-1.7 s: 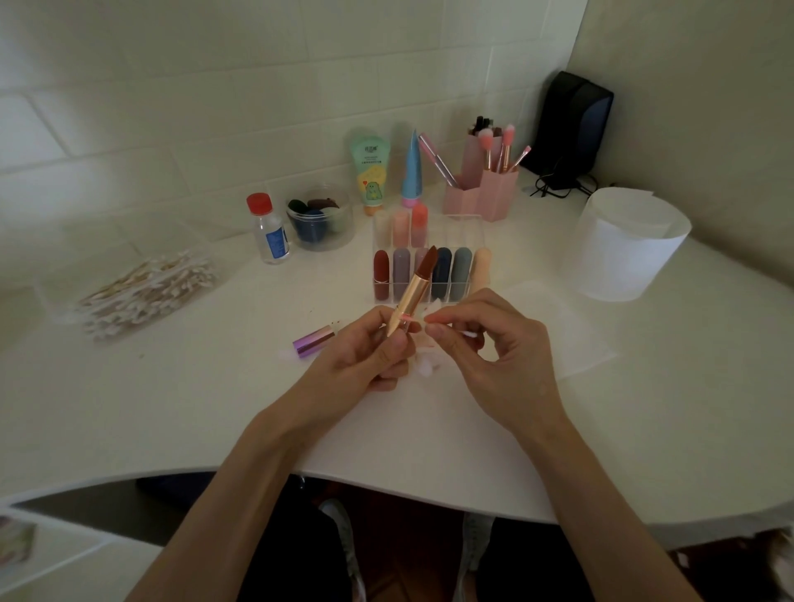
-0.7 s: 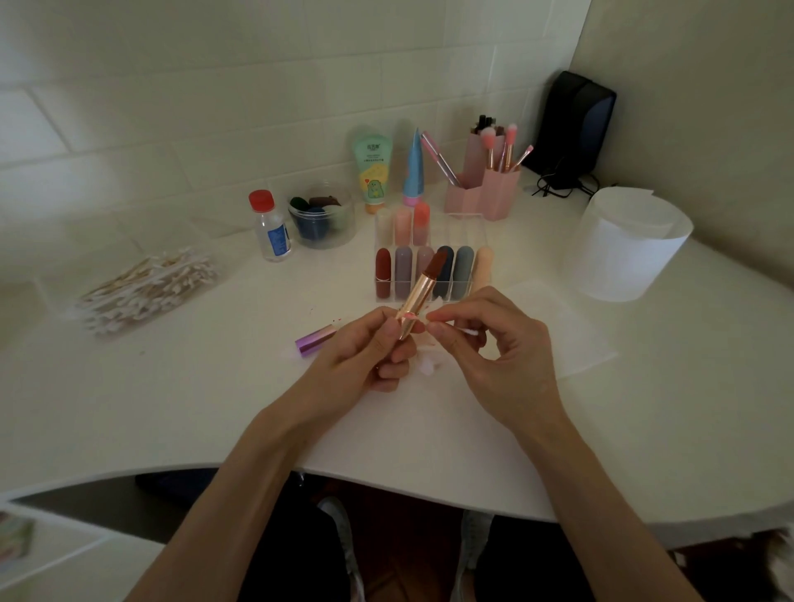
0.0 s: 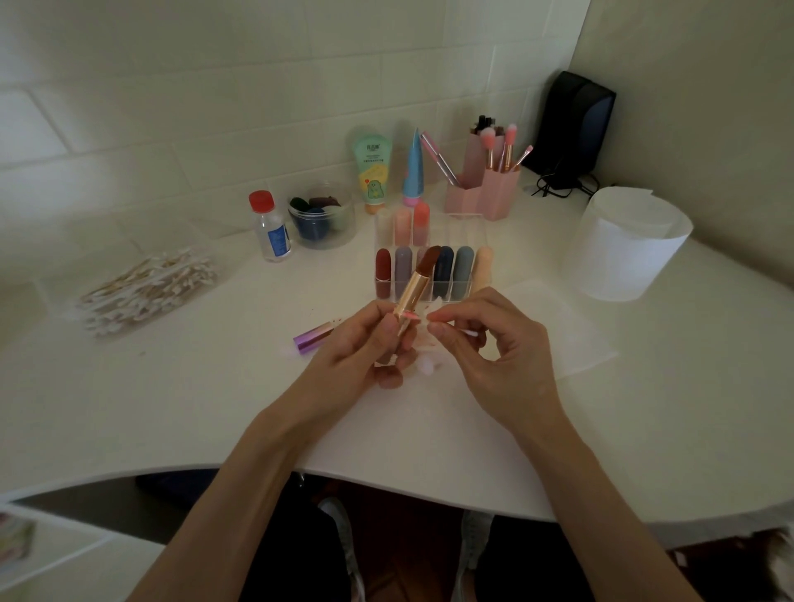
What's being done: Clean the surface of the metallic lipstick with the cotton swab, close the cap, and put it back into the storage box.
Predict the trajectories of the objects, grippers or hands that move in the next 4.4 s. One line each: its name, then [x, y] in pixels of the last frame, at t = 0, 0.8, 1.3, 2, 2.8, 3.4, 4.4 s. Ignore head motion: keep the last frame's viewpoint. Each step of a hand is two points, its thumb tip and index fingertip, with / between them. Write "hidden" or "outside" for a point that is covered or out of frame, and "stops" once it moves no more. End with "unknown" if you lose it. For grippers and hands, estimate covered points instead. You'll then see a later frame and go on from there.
gold metallic lipstick: [409, 302] [411, 301] [410, 298] [403, 296] [337, 259] [374, 276] [377, 279]
pink-stained cotton swab: [440, 324] [440, 324] [446, 323] [448, 321] [484, 300] [488, 298] [481, 298]
left hand: [396, 319]/[414, 331] [399, 317]/[417, 334] [406, 332]/[414, 335] [401, 330]/[407, 337] [347, 284]/[355, 277] [380, 295]/[375, 288] [343, 340]/[322, 326]
right hand: [437, 326]/[437, 319] [438, 327]/[437, 319] [440, 325]/[438, 317] [443, 322]/[443, 316] [479, 300]/[478, 293] [484, 299]/[485, 290] [483, 300]/[476, 291]

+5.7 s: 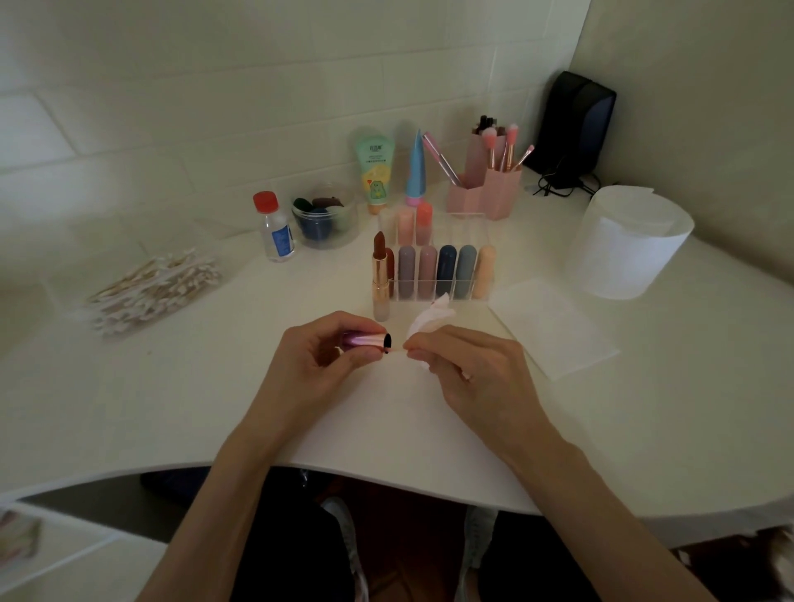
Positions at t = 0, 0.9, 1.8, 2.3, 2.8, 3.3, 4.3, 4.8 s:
purple metallic lipstick cap: [367, 340] [368, 342] [361, 335] [368, 342] [357, 331] [343, 310] [333, 268] [336, 278]
pink-stained cotton swab: [418, 353] [429, 341] [404, 350] [417, 339] [407, 348] [523, 319] stops
left hand: [372, 352]/[380, 333] [380, 347]/[381, 332] [372, 345]/[374, 324] [382, 349]/[382, 328] [370, 338]/[368, 319] [345, 316]/[356, 304] [371, 254]/[373, 249] [378, 268]/[387, 270]
right hand: [432, 335]/[414, 340] [415, 338]/[422, 335] [412, 343]/[413, 349] [422, 333]/[425, 345] [413, 340]/[414, 347] [530, 320]/[531, 321] [407, 288]/[424, 284] [394, 309]/[410, 290]

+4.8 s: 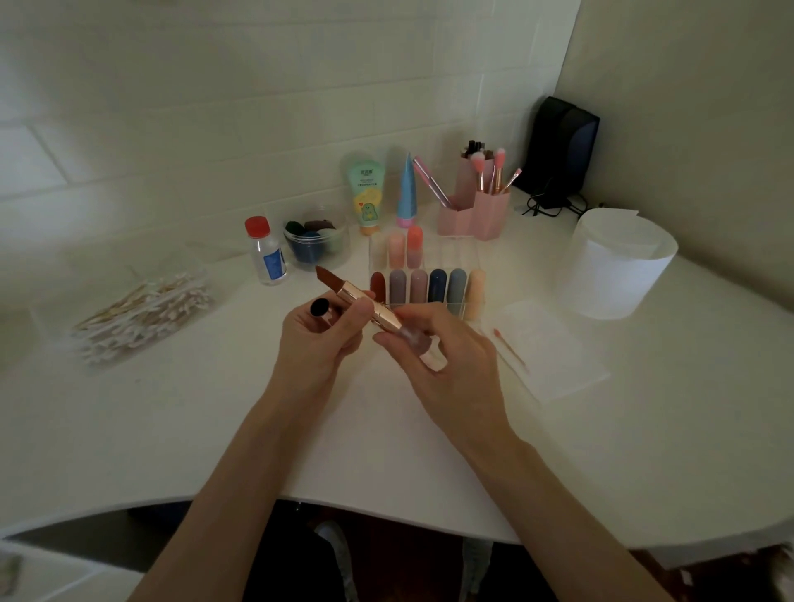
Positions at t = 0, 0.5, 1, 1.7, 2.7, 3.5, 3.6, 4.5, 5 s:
gold metallic lipstick: [376, 312] [372, 313] [372, 314] [399, 306] [410, 317] [395, 323] [406, 296] [434, 233] [433, 241]
purple metallic lipstick cap: [324, 312] [317, 308] [320, 309] [346, 305] [378, 311] [375, 300] [405, 268] [436, 208] [434, 217]
left hand: [367, 298]/[377, 297] [361, 297]/[370, 297] [366, 301]/[373, 302] [376, 304]/[379, 275] [382, 318]/[382, 301] [383, 312]/[381, 299] [372, 308]/[376, 289] [357, 333]/[363, 321] [359, 332]/[363, 320]
right hand: [384, 336]/[400, 316] [390, 330]/[385, 320] [390, 330]/[386, 313] [407, 326]/[421, 310] [429, 322]/[420, 304] [384, 330]/[394, 308] [403, 301]/[408, 284] [423, 229]/[431, 209] [424, 234]/[431, 219]

